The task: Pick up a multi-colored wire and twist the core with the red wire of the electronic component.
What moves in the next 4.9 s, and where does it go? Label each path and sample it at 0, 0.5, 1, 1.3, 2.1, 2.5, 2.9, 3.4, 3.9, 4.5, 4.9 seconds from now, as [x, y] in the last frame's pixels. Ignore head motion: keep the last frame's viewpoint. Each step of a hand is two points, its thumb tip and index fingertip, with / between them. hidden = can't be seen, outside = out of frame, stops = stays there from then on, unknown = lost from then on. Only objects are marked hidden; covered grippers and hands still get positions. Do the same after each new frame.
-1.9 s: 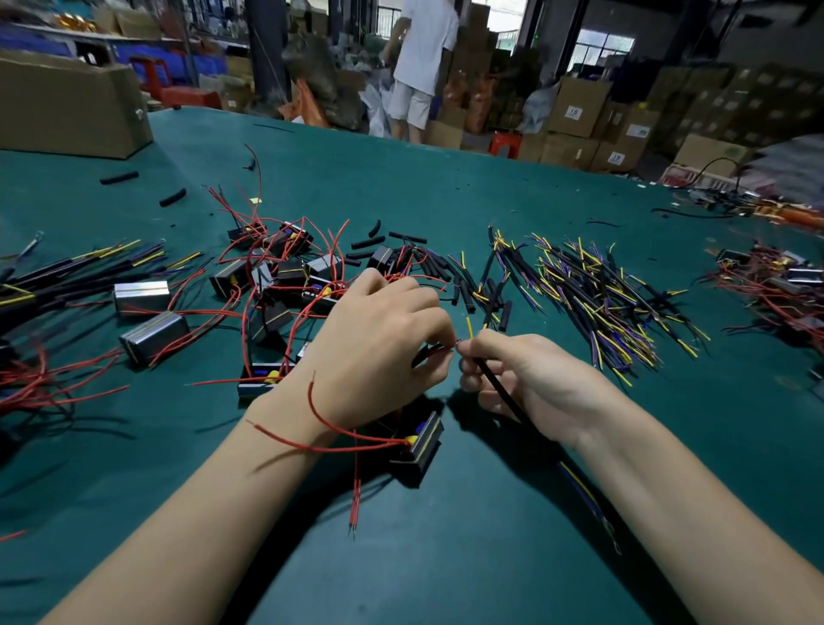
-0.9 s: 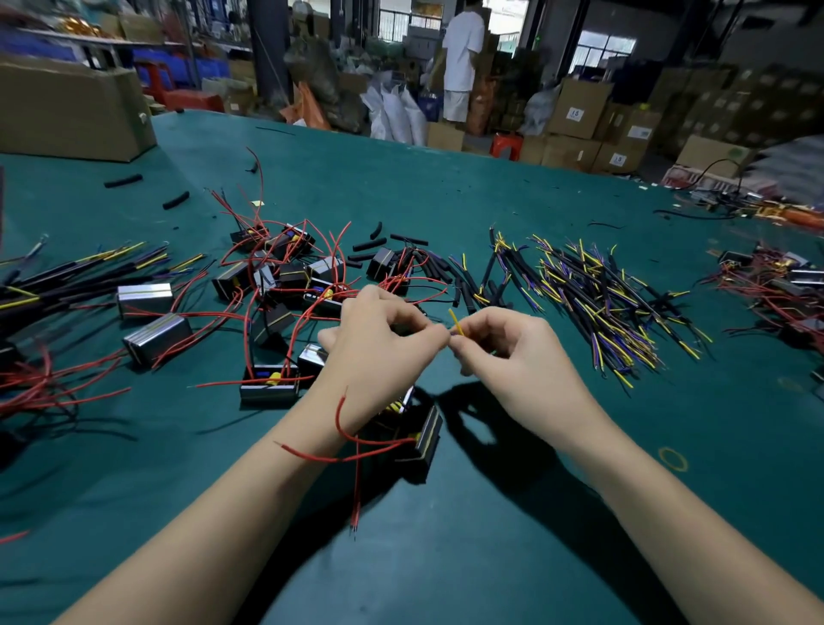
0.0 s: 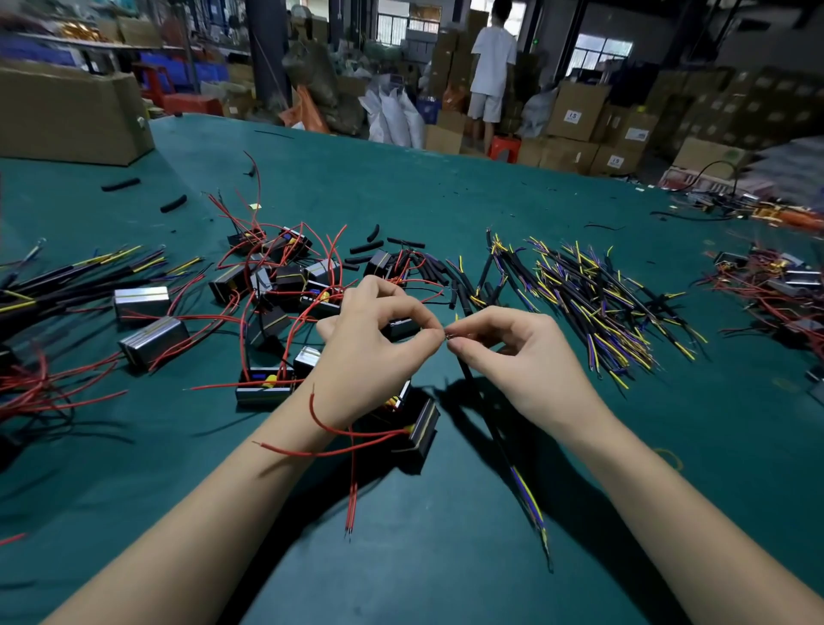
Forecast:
black-sleeved multi-colored wire: [494, 432] [482, 346] [524, 405] [459, 339] [456, 339] [505, 386] [511, 391] [509, 395] [453, 328] [517, 411] [511, 416]
black electronic component with red wires: [417, 432] [417, 432] [418, 435] [418, 433] [409, 434] [408, 433] [411, 432] [411, 433] [411, 446] [415, 430] [409, 414]
left hand: [443, 328]/[448, 337] [450, 327]/[451, 336] [469, 347]/[462, 349] [460, 352]/[458, 359] [447, 335]/[445, 346] [450, 334]/[452, 336] [450, 342]/[444, 344] [441, 330]/[440, 342] [444, 330]/[441, 348] [452, 330]/[449, 340] [449, 318]/[439, 334]
right hand: [448, 342]/[443, 337] [451, 333]/[446, 335] [459, 352]/[460, 355] [455, 359]/[457, 361] [455, 344]/[457, 344] [455, 338]/[453, 352] [456, 335]/[455, 354] [447, 339]/[448, 353] [445, 335]/[450, 344] [451, 338]/[461, 349] [452, 340]/[463, 352]

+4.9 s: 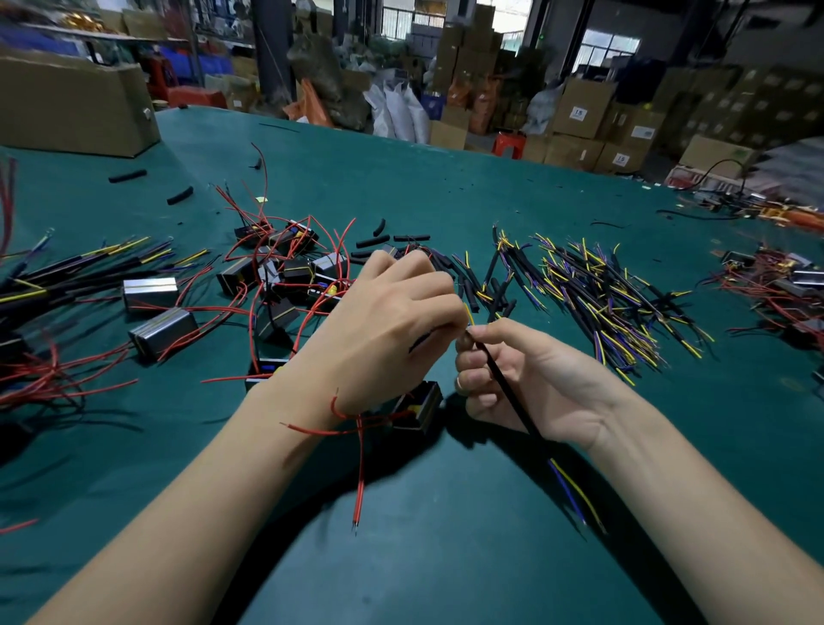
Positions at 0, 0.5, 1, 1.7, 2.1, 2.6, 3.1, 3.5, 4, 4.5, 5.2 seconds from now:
black-sleeved multi-colored wire: [519, 410] [524, 410] [467, 328] [537, 403] [550, 422] [504, 347] [469, 327] [536, 395] stops
black electronic component with red wires: [417, 407] [419, 407] [418, 411] [423, 426] [421, 428] [420, 436] [425, 428] [423, 429] stops
left hand: [458, 311]/[448, 328] [461, 317]/[452, 329] [468, 333]/[458, 350] [457, 322]/[448, 334] [465, 332]/[447, 347] [460, 327]/[452, 345] [465, 323]/[459, 342] [452, 356]/[443, 359] [438, 358]/[439, 361] stops

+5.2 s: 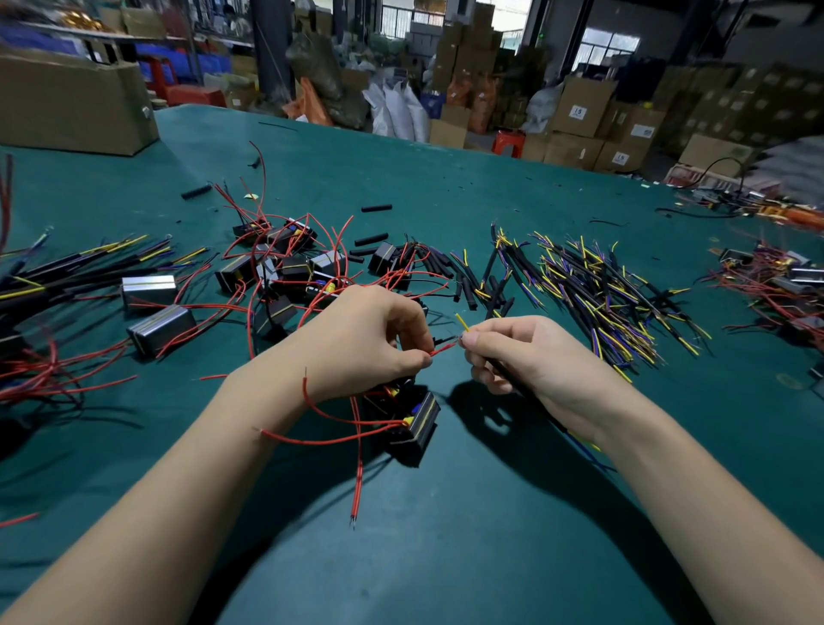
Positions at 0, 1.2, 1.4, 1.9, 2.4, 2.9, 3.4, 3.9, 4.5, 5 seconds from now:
black-sleeved multi-colored wire: [528, 394] [522, 391] [523, 394] [528, 402] [526, 409] [532, 409] [529, 411] [471, 343] [560, 426] [488, 355]
black electronic component with red wires: [416, 425] [419, 427] [417, 428] [420, 422] [418, 418] [413, 417] [410, 418] [406, 413] [399, 417] [403, 407]
left hand: [431, 357]/[433, 357] [457, 343]/[455, 347] [455, 338]/[455, 346] [446, 334]/[444, 341] [461, 337]/[451, 344] [455, 331]/[445, 347] [451, 343]/[447, 347] [443, 317]/[442, 325] [454, 338]/[446, 340] [452, 321]/[452, 327]
right hand: [458, 339]/[463, 354] [457, 339]/[457, 353] [455, 332]/[458, 354] [459, 336]/[471, 356] [461, 343]/[474, 347] [452, 329]/[455, 353] [456, 350]/[469, 357] [453, 339]/[446, 319] [452, 345]/[457, 354] [465, 336]/[464, 324]

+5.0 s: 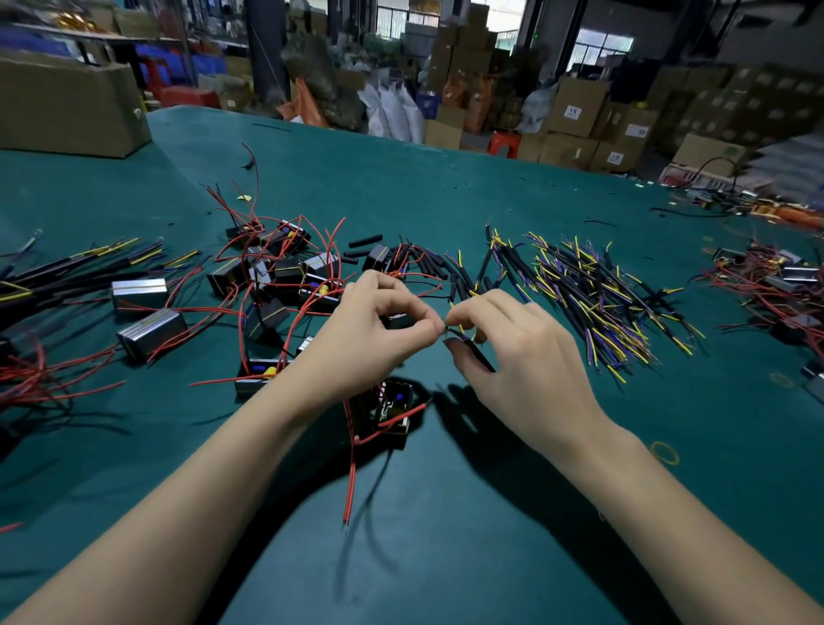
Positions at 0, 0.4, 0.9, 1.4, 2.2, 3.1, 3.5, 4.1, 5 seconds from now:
black-sleeved multi-colored wire: [479, 357] [454, 315] [502, 399] [457, 312] [489, 348] [502, 338] [499, 340] [494, 336] [513, 350]
black heat shrink tube: [400, 321] [402, 322] hidden hidden hidden [405, 340] [425, 333] [455, 328] [446, 334]
left hand: [443, 324]/[443, 330] [450, 325]/[448, 330] [453, 329]/[447, 334] [444, 312]/[446, 321] [432, 340]/[425, 318] [412, 348]/[405, 336] [430, 332]/[427, 330] [445, 324]/[449, 321] [407, 320]/[408, 335]
right hand: [456, 338]/[455, 327] [456, 322]/[453, 333] [456, 326]/[452, 332] [456, 322]/[456, 311] [451, 345]/[447, 341] [470, 335]/[465, 333] [464, 338]/[457, 336] [465, 336]/[460, 327] [459, 333]/[457, 314]

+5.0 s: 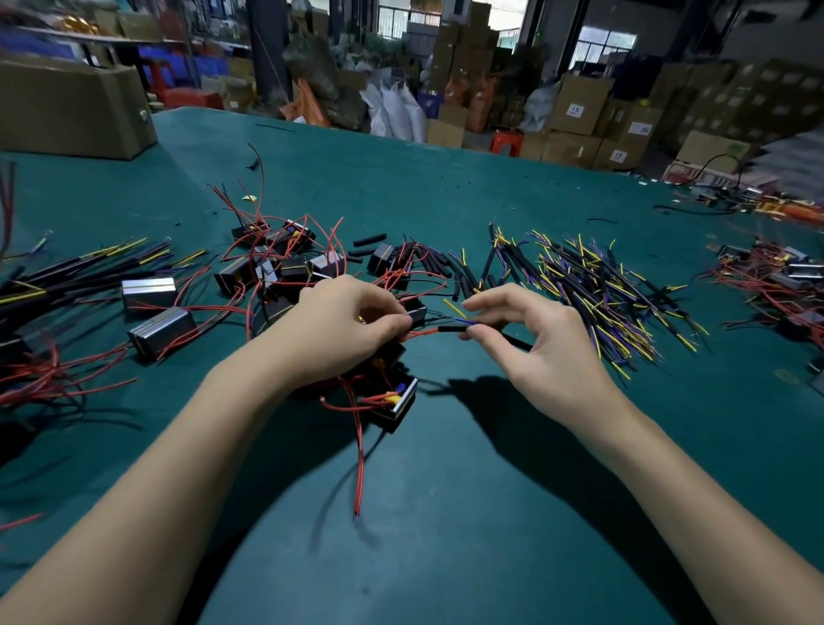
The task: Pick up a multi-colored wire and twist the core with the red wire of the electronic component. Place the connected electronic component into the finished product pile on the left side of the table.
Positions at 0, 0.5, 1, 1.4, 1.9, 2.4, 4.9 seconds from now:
black-sleeved multi-colored wire: [519, 344] [523, 344] [524, 343] [520, 345] [514, 350] [478, 336] outside
black electronic component with red wires: [395, 402] [395, 393] [391, 393] [388, 392] [384, 392] [384, 400] outside
black heat shrink tube: [452, 329] [453, 335] [450, 335] [449, 340] [445, 344] [449, 339] hidden
left hand: [413, 316]/[414, 330] [437, 318]/[443, 326] [436, 312]/[438, 329] [445, 324]/[438, 331] [453, 324]/[448, 342] [457, 316]/[452, 332] unknown
right hand: [465, 328]/[463, 309] [463, 331]/[463, 321] [459, 331]/[465, 318] [462, 340]/[463, 327] [457, 342]/[464, 328] [465, 344]/[474, 340] [222, 205]/[221, 209]

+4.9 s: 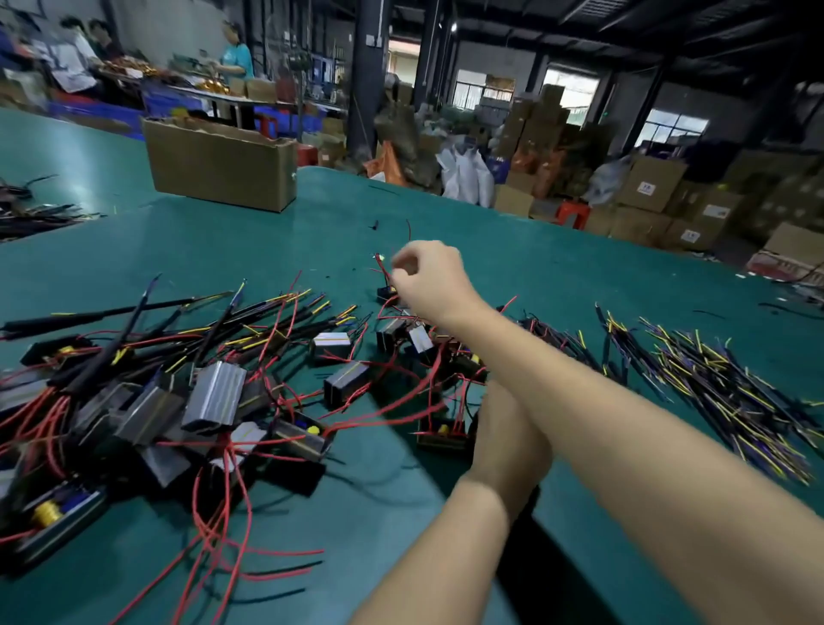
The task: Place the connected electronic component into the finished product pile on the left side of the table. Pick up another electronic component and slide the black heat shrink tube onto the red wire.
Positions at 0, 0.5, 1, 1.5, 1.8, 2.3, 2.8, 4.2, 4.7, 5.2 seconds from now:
silver-black electronic component with red wires: [331, 345] [331, 345] [433, 237] [655, 293] [654, 483] [648, 508] [637, 499] [620, 493] [619, 502] [627, 511]
silver-black electronic component with red wires: [348, 383] [348, 383] [457, 289] [660, 354] [631, 377] hidden hidden hidden hidden hidden
right hand: [402, 277]/[394, 278] [362, 332]/[367, 330] [462, 204]/[472, 221] [667, 249]/[699, 273] [654, 385]/[678, 405] [639, 405]/[671, 429] [635, 408]/[646, 424] [635, 406]/[630, 420] [633, 410]/[628, 403] [634, 421]/[640, 427]

